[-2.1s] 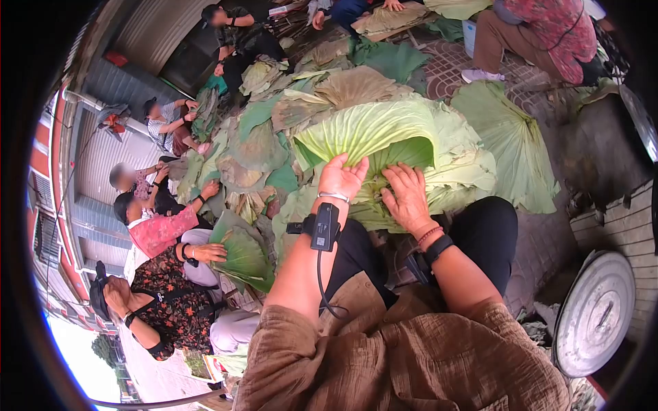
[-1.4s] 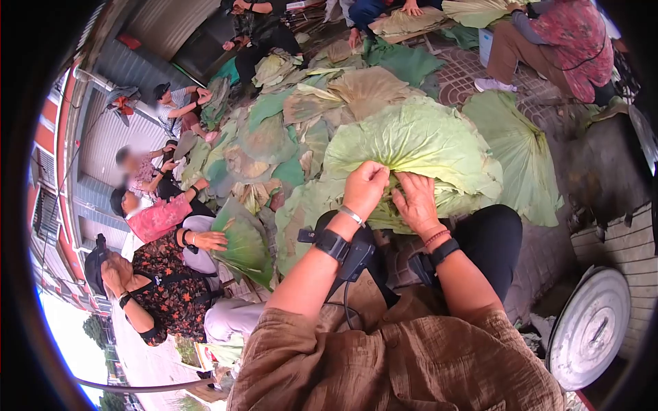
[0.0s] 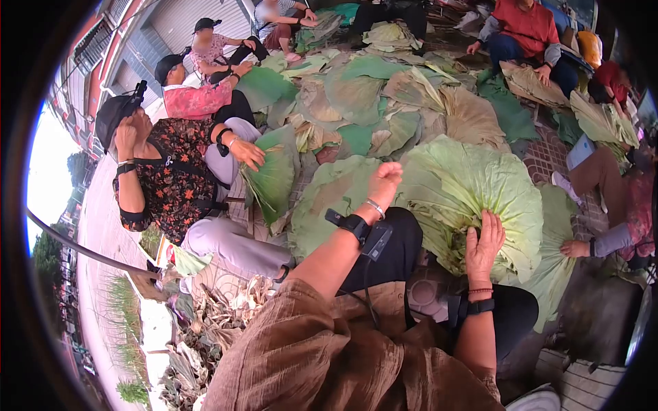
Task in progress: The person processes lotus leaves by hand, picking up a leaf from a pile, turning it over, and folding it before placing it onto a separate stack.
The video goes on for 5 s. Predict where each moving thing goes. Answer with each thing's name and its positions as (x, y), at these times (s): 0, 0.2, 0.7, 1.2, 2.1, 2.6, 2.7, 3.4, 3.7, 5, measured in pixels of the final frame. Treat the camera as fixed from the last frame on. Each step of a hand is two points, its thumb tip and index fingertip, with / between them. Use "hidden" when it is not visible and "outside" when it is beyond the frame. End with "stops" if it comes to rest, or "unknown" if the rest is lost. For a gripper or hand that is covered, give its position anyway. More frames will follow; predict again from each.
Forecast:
pale green creased lotus leaf: (334, 203) (334, 203) (334, 203) (334, 203) (330, 214) (328, 213) (334, 215) (327, 212) (327, 206) (538, 107)
left hand: (400, 175)/(400, 165) (346, 209)/(346, 204) (344, 268)/(342, 265) (365, 257)/(369, 260) (333, 244)/(338, 245) (339, 241)/(343, 239) (344, 247)/(349, 245) (335, 238)/(343, 236) (332, 230)/(339, 227) (483, 112)/(498, 113)

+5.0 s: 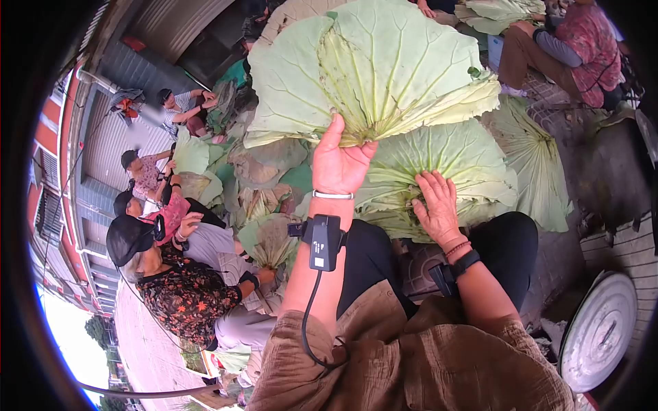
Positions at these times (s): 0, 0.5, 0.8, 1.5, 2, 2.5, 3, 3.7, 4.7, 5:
pale green creased lotus leaf: (370, 74) (429, 151) (432, 152) (432, 155) (436, 156) (410, 162) stops
left hand: (331, 118)/(346, 106) (393, 161)/(396, 162) (390, 165)/(395, 164) (391, 191)/(391, 187) (413, 201)/(410, 185) (412, 208)/(410, 192) (296, 205)/(278, 129) (314, 307)/(169, 213) (298, 258)/(297, 253) (336, 273)/(338, 272)
right hand: (416, 202)/(420, 176) (433, 199)/(437, 187) (449, 192)/(455, 172) (460, 192)/(455, 175) (439, 184)/(442, 162) (414, 202)/(418, 184) (413, 197)/(415, 182) (414, 192)/(415, 179) stops

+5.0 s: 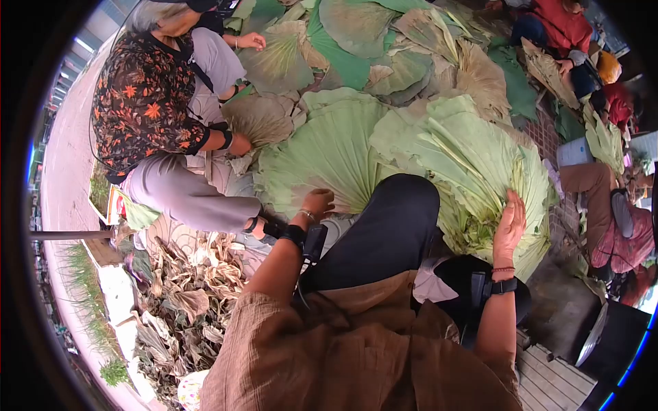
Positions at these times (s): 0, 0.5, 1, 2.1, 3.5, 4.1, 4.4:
green lotus leaf with brown patch: (324, 156) (324, 156) (324, 156) (322, 161) (325, 123) (494, 18) (519, 94)
right hand: (510, 204)/(509, 190) (509, 204)/(509, 192) (508, 204)/(510, 193) (512, 203)/(511, 190) (511, 205)/(511, 191) (513, 209)/(517, 198) (514, 211)/(519, 201)

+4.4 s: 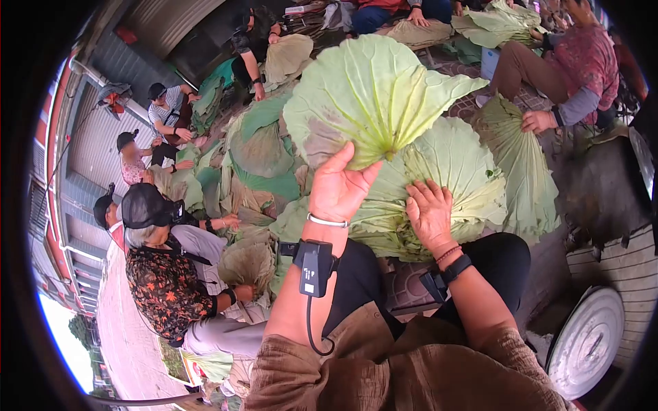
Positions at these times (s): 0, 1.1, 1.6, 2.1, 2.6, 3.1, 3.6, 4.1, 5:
green lotus leaf with brown patch: (370, 98) (402, 170) (402, 170) (402, 170) (402, 170) (402, 170) (402, 170) (402, 170) hidden
pale green lotus leaf: (291, 224) (291, 224) (291, 224) (283, 264) (267, 248) (258, 156) (406, 147) (413, 155) (409, 162)
left hand: (340, 145)/(354, 133) (287, 247)/(292, 249) (343, 291)/(344, 292) (347, 278)/(354, 276) (272, 265)/(277, 263) (231, 200)/(235, 190) (391, 173)/(392, 176) (409, 177)/(402, 187) (310, 223)/(315, 226)
right hand: (411, 201)/(413, 186) (405, 206)/(411, 186) (399, 209)/(402, 185) (403, 206)/(407, 184) (401, 210)/(404, 187) (402, 212)/(408, 188) (404, 210)/(415, 186) (438, 199)/(446, 183) (405, 208)/(410, 184)

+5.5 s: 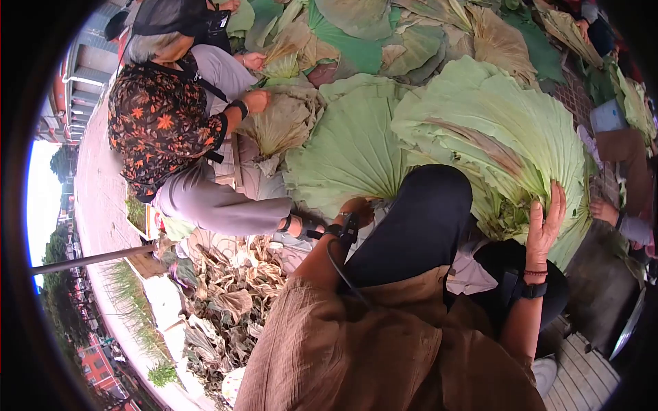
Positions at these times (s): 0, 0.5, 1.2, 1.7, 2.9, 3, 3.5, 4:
green lotus leaf with browned edge: (347, 146) (348, 151) (344, 143) (350, 107) (570, 164) (571, 165) (548, 146) (510, 124)
left hand: (371, 206)/(371, 209) (384, 191)/(384, 197) (356, 175)/(362, 173) (300, 113)/(319, 117) (544, 164)/(532, 166) (546, 166)/(532, 169) (533, 166)/(521, 182) (349, 168)/(351, 168)
right hand: (536, 201)/(553, 181) (538, 199)/(554, 181) (537, 198)/(553, 180) (536, 200)/(556, 182) (546, 213)/(564, 208) (554, 217)/(572, 212) (546, 204)/(559, 192) (542, 199)/(558, 181)

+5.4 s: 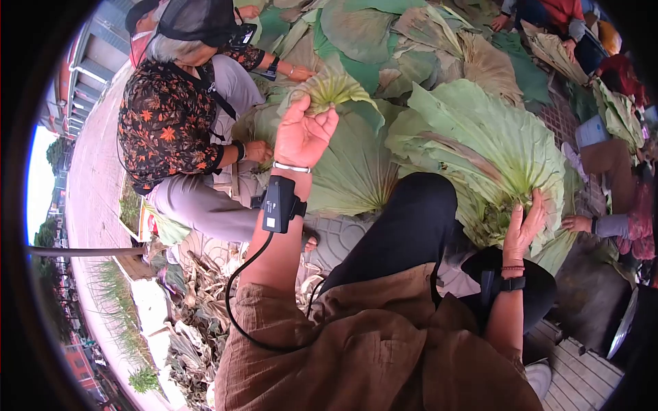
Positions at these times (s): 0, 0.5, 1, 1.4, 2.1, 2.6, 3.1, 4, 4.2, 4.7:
green lotus leaf with brown streak: (334, 92) (486, 38) (508, 144) (502, 142) (490, 138) (500, 137) stops
green lotus leaf with rusty edge: (350, 170) (350, 170) (350, 170) (350, 170) (350, 170) (350, 170) (339, 158) (315, 132) (316, 71) (543, 41)
left hand: (306, 98)/(315, 94) (541, 94)/(551, 96) (535, 170)/(530, 175) (535, 181)/(521, 183) (521, 179)/(526, 174) (351, 208)/(348, 205) (368, 212)/(373, 213) (311, 133)/(320, 133) (305, 84)/(321, 77) (535, 79)/(552, 81)
right hand: (519, 204)/(537, 190) (520, 210)/(540, 194) (521, 213)/(538, 200) (525, 212)/(540, 201) (534, 202)/(545, 190) (528, 203)/(538, 189) (528, 203)/(539, 188) (526, 207)/(538, 194) (526, 206)/(539, 195) (527, 211)/(542, 199)

